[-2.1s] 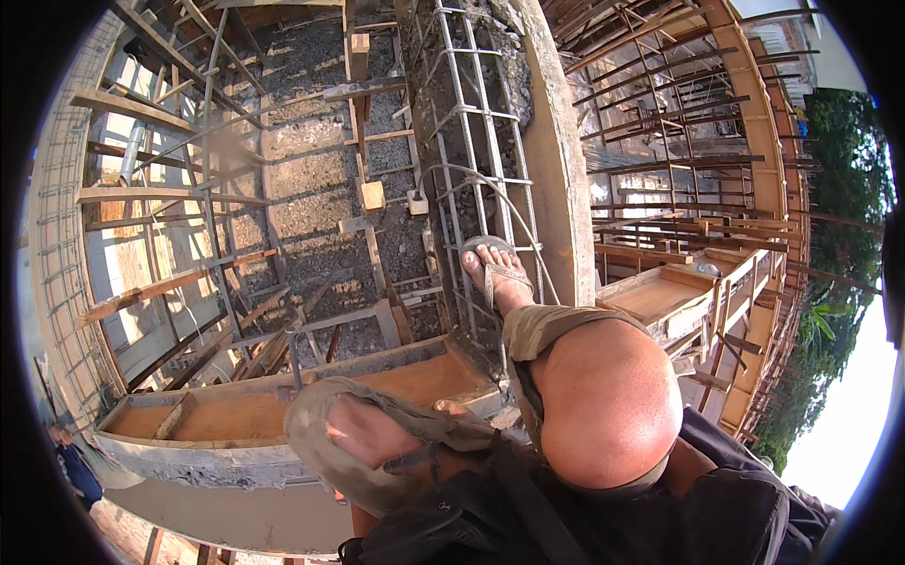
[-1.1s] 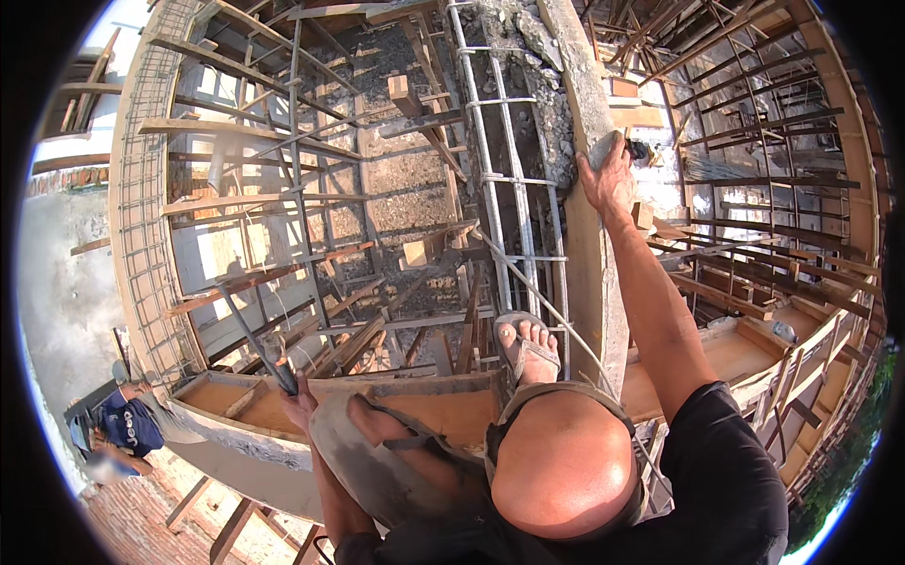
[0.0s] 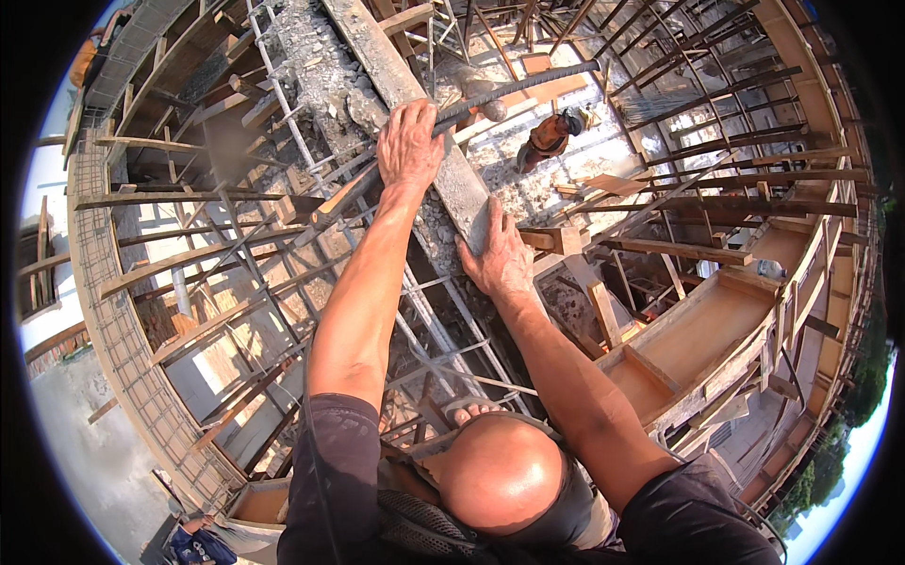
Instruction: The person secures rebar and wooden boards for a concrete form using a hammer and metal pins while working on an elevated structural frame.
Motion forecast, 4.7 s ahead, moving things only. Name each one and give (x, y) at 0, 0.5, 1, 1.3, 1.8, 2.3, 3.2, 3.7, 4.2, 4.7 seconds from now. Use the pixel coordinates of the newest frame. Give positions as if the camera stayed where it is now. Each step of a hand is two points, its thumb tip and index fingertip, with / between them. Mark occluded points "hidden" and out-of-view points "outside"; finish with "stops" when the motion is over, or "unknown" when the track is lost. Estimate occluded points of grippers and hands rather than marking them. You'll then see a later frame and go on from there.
hammer with black and orange handle: (403, 148) (398, 143) (408, 139) (348, 165) (340, 161) (348, 159) (412, 133) (416, 132) (409, 134) (402, 131)
ribbed steel rebar chisel: (474, 103) (462, 120) (468, 119) (531, 107) (550, 105) (585, 108) (466, 112) (480, 122) (483, 118) (446, 125)
left hand: (437, 136)/(432, 113) (446, 139)/(442, 115) (451, 135)/(445, 113) (448, 133)/(443, 105) (450, 134)/(443, 109) (448, 132)/(439, 110) (449, 136)/(441, 112) (455, 141)/(441, 117) (463, 144)/(441, 121) (464, 144)/(442, 117)
right hand: (463, 243)/(499, 199) (464, 245)/(498, 198) (489, 288)/(531, 256) (491, 289)/(532, 271) (489, 290)/(530, 273) (489, 290)/(526, 273) (492, 281)/(525, 282) stops

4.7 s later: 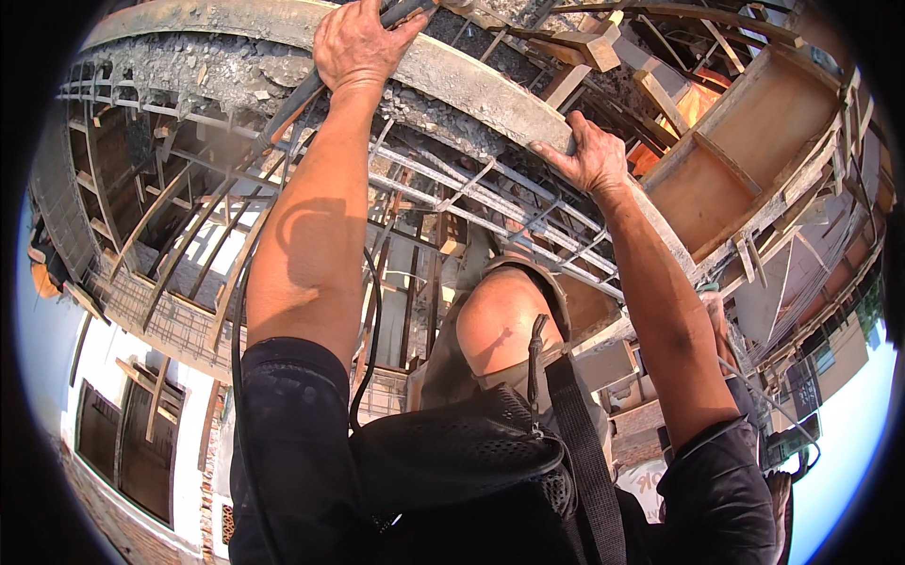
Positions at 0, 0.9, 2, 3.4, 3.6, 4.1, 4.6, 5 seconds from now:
hammer with black and orange handle: (346, 54) (353, 60) (354, 51) (348, 48) (347, 47) (352, 38) (361, 33) (372, 24)
ribbed steel rebar chisel: (389, 14) (384, 7) (378, 6) (367, 6) outside outside outside outside
left hand: (425, 19)/(378, 8) (421, 25)/(373, 18) (412, 30)/(364, 26) (387, 34)/(346, 28) (385, 33)/(343, 31) (393, 29)/(347, 25) (403, 29)/(357, 24) (405, 28)/(361, 23)
right hand: (535, 147)/(572, 131) (536, 150)/(571, 134) (532, 150)/(568, 145) (532, 138)/(557, 142) (531, 138)/(557, 144) (542, 124)/(571, 134) (576, 115)/(586, 138) (586, 114)/(593, 136)

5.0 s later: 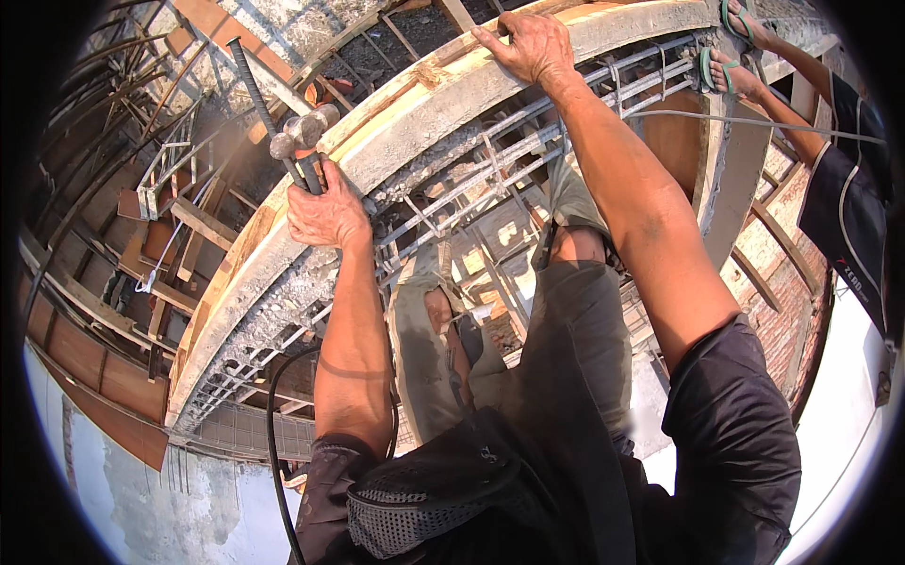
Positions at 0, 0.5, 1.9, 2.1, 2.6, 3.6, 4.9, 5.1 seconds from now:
hammer with black and orange handle: (315, 184) (311, 184) (305, 184) (305, 184) (314, 186) (318, 196) (397, 102) (401, 97)
ribbed steel rebar chisel: (283, 153) (281, 152) (269, 142) (263, 134) (271, 133) (279, 147) (416, 52) (424, 45)
left hand: (330, 159)/(311, 190) (327, 160)/(307, 190) (319, 162)/(300, 195) (321, 162)/(305, 192) (327, 164)/(308, 192) (329, 170)/(308, 195) (429, 87)/(389, 95) (429, 87)/(391, 95)
right hand: (474, 35)/(505, 29) (477, 31)/(507, 33) (485, 30)/(505, 28) (484, 28)/(506, 27) (477, 34)/(502, 34) (473, 44)/(502, 48) (474, 29)/(497, 42) (478, 28)/(497, 36)

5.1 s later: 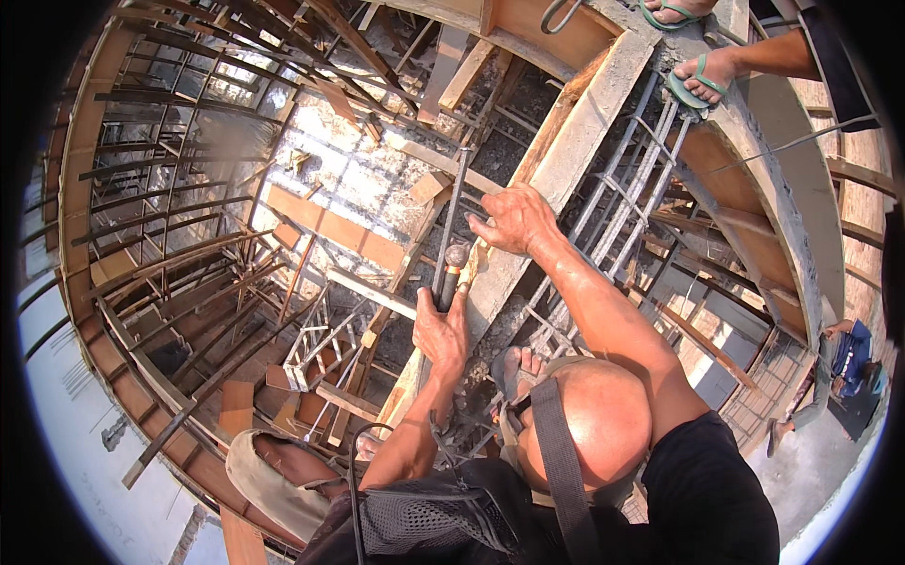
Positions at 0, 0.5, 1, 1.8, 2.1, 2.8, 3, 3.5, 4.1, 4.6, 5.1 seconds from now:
hammer with black and orange handle: (445, 304) (455, 300) (446, 308) (438, 318) (440, 316) (439, 324) (445, 307) (449, 293) (426, 284) (421, 276) (420, 277)
ribbed steel rebar chisel: (444, 254) (459, 256) (459, 254) (456, 263) (457, 261) (452, 279) (458, 263) (447, 249) (444, 225) (448, 217) (446, 216)
long gray cable: (778, 147) (778, 147) (778, 147) (778, 147) (778, 147) (778, 147) (778, 147) (778, 147) (778, 147) (780, 305) (771, 369)
left hand: (462, 288)/(438, 303) (484, 287)/(445, 289) (477, 279)/(446, 290) (475, 275)/(446, 286) (474, 277)/(447, 286) (474, 282)/(447, 291) (480, 272)/(450, 278) (459, 279)/(435, 286) (441, 279)/(415, 272) (442, 273)/(417, 265) unknown
right hand: (475, 220)/(498, 213) (489, 216)/(502, 208) (487, 212)/(498, 209) (480, 212)/(496, 208) (477, 211)/(493, 210) (472, 212)/(491, 214) (477, 205)/(498, 204) (469, 208)/(489, 207) (635, 234)/(666, 224) (642, 256)/(651, 245) (724, 365)/(718, 366)

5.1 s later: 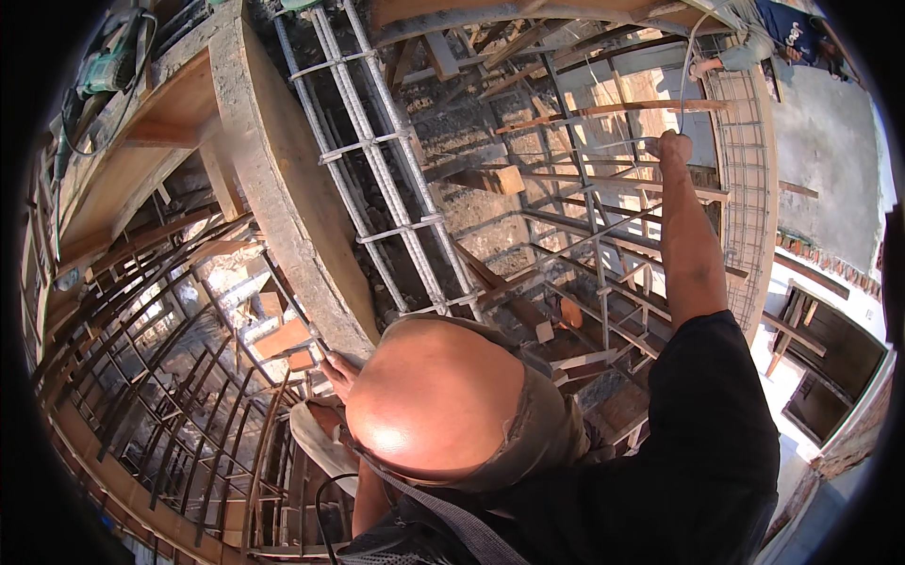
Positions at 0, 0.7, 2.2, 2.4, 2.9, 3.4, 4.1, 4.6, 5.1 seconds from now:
hammer with black and orange handle: (325, 378) (328, 377) (338, 371) (336, 371) (336, 368) (339, 368) (323, 360) (312, 355) (269, 393)
ribbed steel rebar chisel: (287, 325) (289, 322) (303, 333) (304, 339) (307, 339) (308, 336) (293, 329) (276, 319) (202, 373)
right hand: (641, 119)/(637, 125) outside (401, 236)/(434, 205) (400, 238)/(435, 203) (400, 238)/(436, 204) (409, 237)/(440, 206) (392, 235)/(426, 202) (392, 226)/(423, 198) (391, 213)/(417, 184)

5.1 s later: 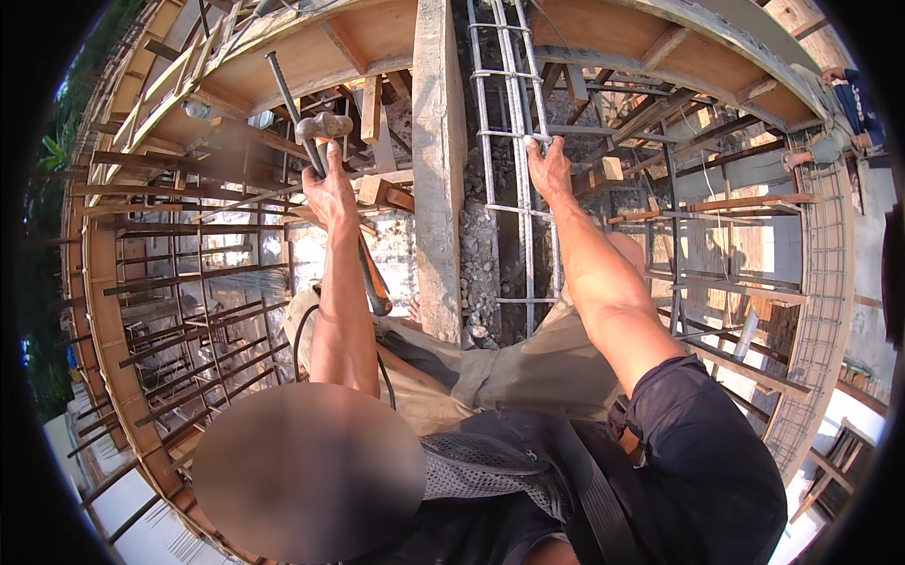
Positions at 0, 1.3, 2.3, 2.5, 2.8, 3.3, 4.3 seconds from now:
hammer with black and orange handle: (344, 212) (542, 322) (743, 428) (774, 490) (784, 490) (783, 489) (771, 512)
ribbed steel rebar chisel: (311, 148) (338, 209) (635, 266) (649, 273) (646, 288) (629, 322) (607, 300)
left hand: (339, 142)/(335, 163) (359, 224)/(390, 250) (692, 254)/(658, 260) (699, 262)/(660, 271) (698, 281)/(659, 287) (674, 315)/(634, 318) (648, 292)/(611, 301)
right hand: (532, 139)/(559, 138) (508, 341)/(532, 310) (738, 436)/(745, 410) (755, 471)/(764, 454) (763, 478)/(769, 469) (771, 482)/(764, 480) (754, 499)/(747, 506)

